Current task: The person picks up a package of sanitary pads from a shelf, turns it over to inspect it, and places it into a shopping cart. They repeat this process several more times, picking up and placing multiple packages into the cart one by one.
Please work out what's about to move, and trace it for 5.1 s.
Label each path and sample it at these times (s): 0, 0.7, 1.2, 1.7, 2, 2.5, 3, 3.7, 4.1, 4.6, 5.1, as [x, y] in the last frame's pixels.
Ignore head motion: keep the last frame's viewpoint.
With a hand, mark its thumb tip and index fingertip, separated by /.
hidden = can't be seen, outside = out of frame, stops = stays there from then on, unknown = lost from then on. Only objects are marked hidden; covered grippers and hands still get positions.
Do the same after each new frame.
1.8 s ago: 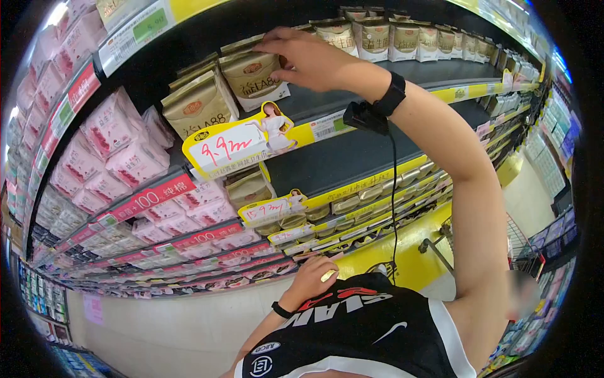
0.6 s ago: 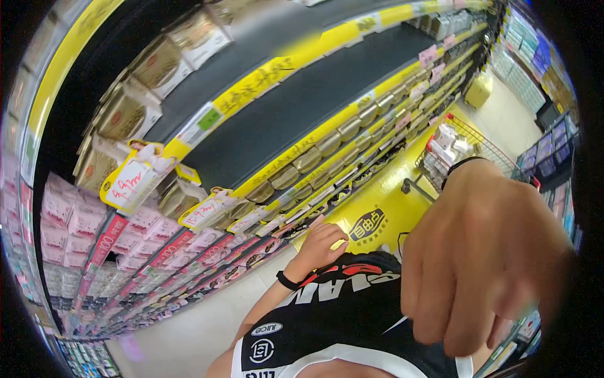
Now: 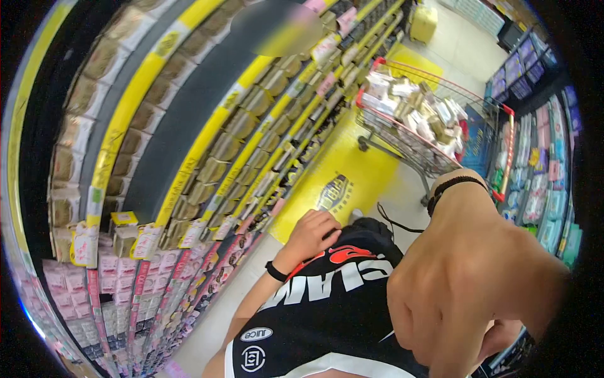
gold and white sanitary pad package: hidden hidden [398, 79] [391, 95] [392, 93] [443, 80] [449, 107] [398, 180] [332, 208] [170, 163] [59, 139]
left hand: [339, 232]/[336, 229] [421, 195]/[423, 190] [405, 99]/[407, 95] [388, 89]/[376, 73] [386, 90]/[375, 73] [449, 104]/[437, 68] [460, 116]/[431, 96] [390, 175]/[377, 163] [338, 220]/[301, 202] [293, 261]/[281, 252] [249, 266]/[239, 260]
right hand: [518, 351]/[498, 320] [566, 212]/[554, 214] [522, 82]/[514, 71] [460, 46]/[455, 39] [455, 59]/[452, 56] [447, 95]/[440, 93] [454, 111]/[448, 110] [391, 165]/[378, 161] [331, 196]/[321, 181] [181, 155]/[162, 135] [64, 131]/[53, 122]

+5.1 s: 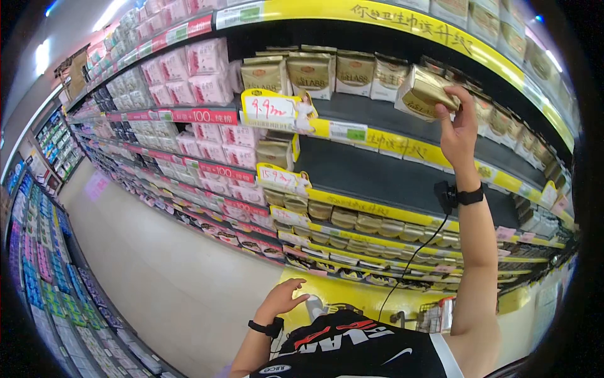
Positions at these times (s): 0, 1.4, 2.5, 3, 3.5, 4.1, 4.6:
gold and white sanitary pad package: [427, 94] [316, 83] [306, 81] stops
left hand: [309, 296]/[304, 282] [277, 245]/[281, 232] [261, 252]/[270, 245] [283, 265]/[286, 264] [344, 326]/[348, 326] [381, 370]/[384, 370] [410, 377]/outside
right hand: [438, 105]/[445, 89] [336, 79]/[331, 66] [330, 117]/[341, 99] [332, 249]/[335, 249] [387, 324]/[392, 322] [403, 370]/[406, 365] outside

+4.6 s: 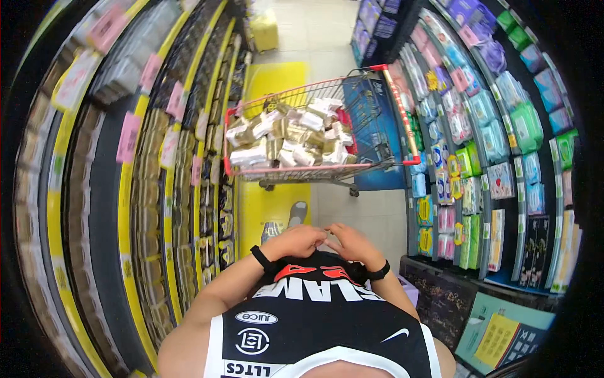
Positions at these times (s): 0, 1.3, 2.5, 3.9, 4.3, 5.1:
gold and white sanitary pad package: hidden [307, 151] [280, 185] [191, 365] [147, 370] hidden
left hand: [311, 246]/[314, 244] [316, 159]/[297, 143] [286, 201]/[255, 191] [209, 373]/[200, 377] [167, 370]/outside [172, 368]/[167, 365]
right hand: [327, 242]/[328, 232] [346, 162]/[345, 150] [293, 171]/[278, 154] [188, 374]/[162, 357] outside unknown

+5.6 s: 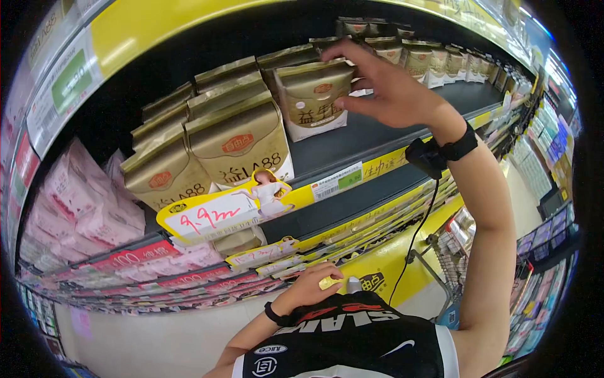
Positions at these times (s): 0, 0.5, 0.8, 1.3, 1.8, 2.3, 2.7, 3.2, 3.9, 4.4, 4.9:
gold and white sanitary pad package: [314, 97] [302, 97] stops
gold and white sanitary pad package: hidden hidden hidden hidden hidden hidden hidden [494, 250] [482, 252] [518, 251] [514, 268]
left hand: [341, 284]/[340, 278] [326, 284]/[326, 277] [329, 287]/[329, 279] [352, 289]/[352, 286] [434, 303]/[435, 300] [473, 322]/[475, 318] [489, 311]/[487, 308] [490, 266]/[492, 256] [476, 263]/[475, 247] [510, 262]/[512, 244] [509, 280]/[513, 263]
right hand: [339, 102]/[323, 60] [328, 97]/[308, 61] [338, 104]/[322, 58] [388, 239]/[393, 238] [443, 286]/[441, 281] [476, 311]/[474, 307] [482, 315]/[483, 312] [495, 277]/[496, 275] [489, 295]/[488, 295] [515, 265]/[517, 256] [509, 264]/[506, 259]

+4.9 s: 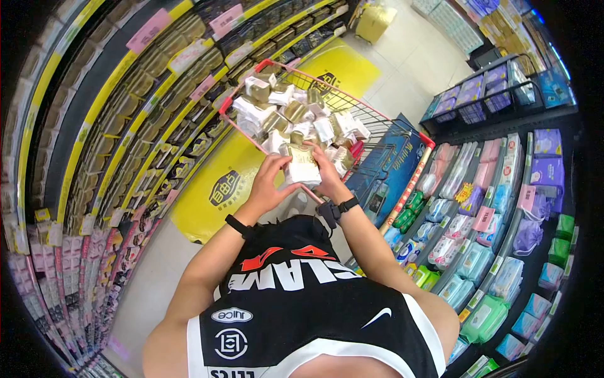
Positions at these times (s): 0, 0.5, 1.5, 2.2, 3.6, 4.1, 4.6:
gold and white sanitary pad package: [302, 165] [200, 208] [109, 247] [11, 184] hidden hidden hidden
left hand: [297, 188]/[290, 157] [213, 224]/[165, 205] [126, 253]/[107, 247] [85, 223]/[70, 222] [79, 247]/[73, 241] [83, 245]/[79, 240] [97, 234]/[94, 226]
right hand: [314, 152]/[302, 142] [211, 181]/[199, 186] [115, 250]/[101, 223] unknown

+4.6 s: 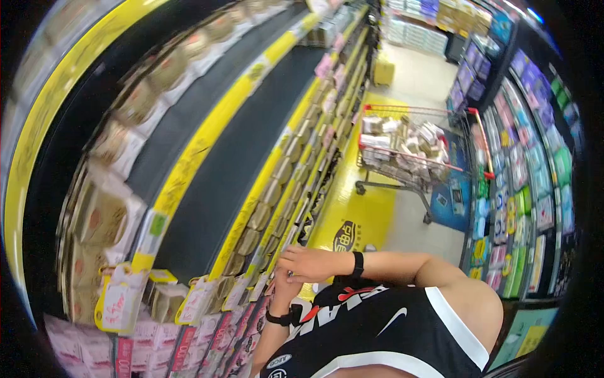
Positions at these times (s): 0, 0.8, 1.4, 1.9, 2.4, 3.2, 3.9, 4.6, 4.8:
gold and white sanitary pad package: hidden hidden hidden [423, 136] [424, 135] [483, 137] [469, 179] [434, 238] [417, 235]
left hand: [304, 268]/[299, 258] [433, 196]/[432, 187] [457, 180]/[457, 177] [421, 135]/[412, 133] [423, 137]/[416, 137] [488, 151]/[477, 124] [480, 189]/[466, 162] [448, 237]/[428, 224] [434, 237]/[409, 226]
right hand: [289, 281]/[284, 267] [426, 191]/[421, 180] [460, 166]/[461, 158] [463, 145]/[465, 142] [466, 146]/[466, 143] [485, 155]/[474, 132] [465, 204]/[454, 167] [435, 250]/[411, 226] [426, 249]/[397, 225]

